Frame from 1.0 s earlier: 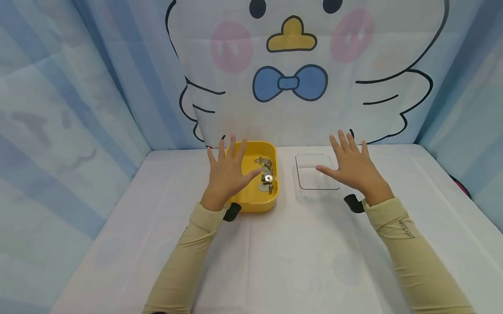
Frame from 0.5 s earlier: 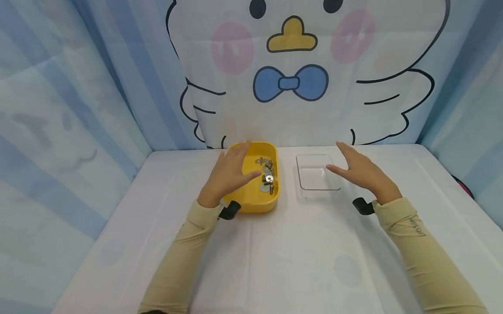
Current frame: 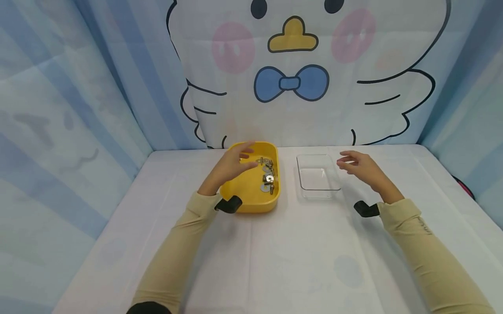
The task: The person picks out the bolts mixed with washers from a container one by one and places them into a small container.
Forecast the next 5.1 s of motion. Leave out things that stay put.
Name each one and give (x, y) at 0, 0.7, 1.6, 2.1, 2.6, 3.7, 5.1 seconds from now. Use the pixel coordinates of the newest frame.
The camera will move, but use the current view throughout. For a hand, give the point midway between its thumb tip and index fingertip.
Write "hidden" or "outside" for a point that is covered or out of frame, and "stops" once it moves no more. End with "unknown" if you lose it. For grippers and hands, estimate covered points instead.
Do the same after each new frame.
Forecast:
left hand: (259, 154) (262, 156) (265, 167) (265, 174) (266, 177) (266, 181) (270, 178)
right hand: (338, 158) (339, 165) (333, 169) stops

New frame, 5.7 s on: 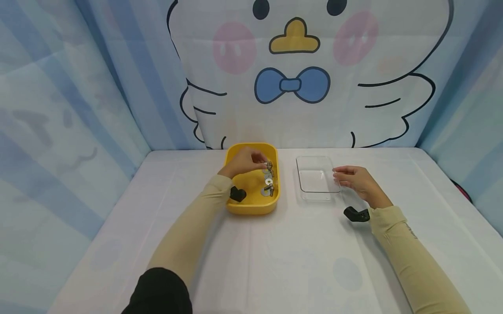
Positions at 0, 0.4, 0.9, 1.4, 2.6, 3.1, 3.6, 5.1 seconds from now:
silver bolt: (268, 165) (269, 151) (279, 142) (297, 146) (322, 164) (306, 185) stops
left hand: (268, 165) (272, 152) (281, 143) (299, 146) (319, 163) (320, 154) (315, 150) (274, 167)

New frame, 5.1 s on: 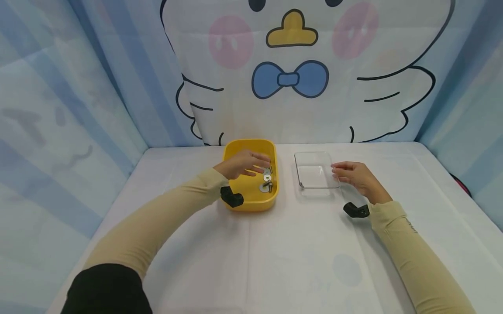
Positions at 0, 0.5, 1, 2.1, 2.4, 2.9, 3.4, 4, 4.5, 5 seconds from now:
silver bolt: (266, 184) (266, 184) (266, 184) (267, 184) (268, 181) (268, 178) (270, 171) (270, 162) (272, 154) (283, 150)
left hand: (272, 164) (266, 168) (269, 175) (271, 183) (270, 181) (270, 178) (272, 172) (271, 163) (274, 156) (284, 149)

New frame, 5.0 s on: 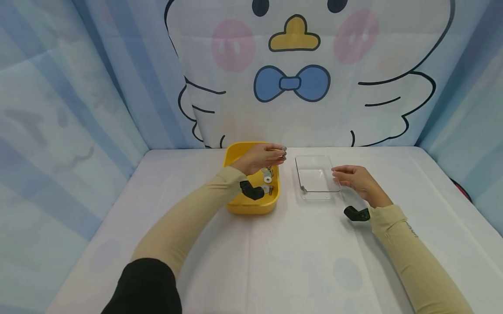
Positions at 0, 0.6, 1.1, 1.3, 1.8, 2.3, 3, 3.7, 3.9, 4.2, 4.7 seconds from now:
silver bolt: (284, 153) (303, 151) (314, 156) (317, 160) (319, 163) (323, 185) stops
left hand: (285, 152) (303, 149) (315, 155) (317, 158) (319, 162) (318, 164) (313, 159) (302, 157) (295, 157) (285, 159) (272, 170)

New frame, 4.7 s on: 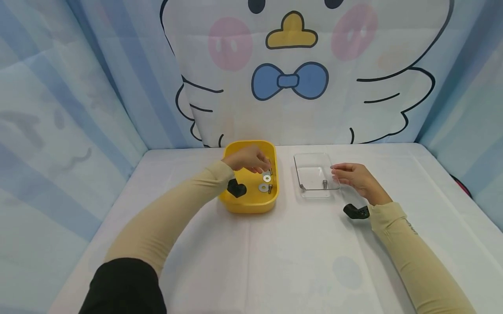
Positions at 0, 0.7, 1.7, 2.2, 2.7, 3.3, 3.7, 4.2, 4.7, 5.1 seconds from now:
silver bolt: (270, 188) (270, 188) (272, 187) (273, 185) (273, 180) (273, 174) (272, 170) (266, 162) (263, 157) (262, 153)
left hand: (271, 169) (268, 184) (272, 186) (274, 183) (276, 177) (274, 168) (274, 166) (270, 158) (265, 152) (265, 149)

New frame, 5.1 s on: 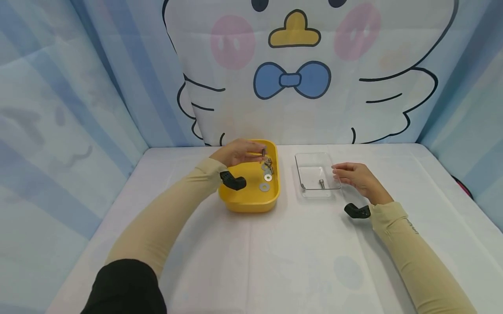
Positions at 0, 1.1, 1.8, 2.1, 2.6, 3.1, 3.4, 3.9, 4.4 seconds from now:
silver bolt: (263, 153) (284, 146) (301, 147) (309, 151) (310, 158) (310, 163) (310, 163) (314, 173) (314, 173)
left hand: (267, 148) (286, 145) (302, 146) (309, 149) (312, 156) (311, 161) (309, 161) (306, 156) (299, 152)

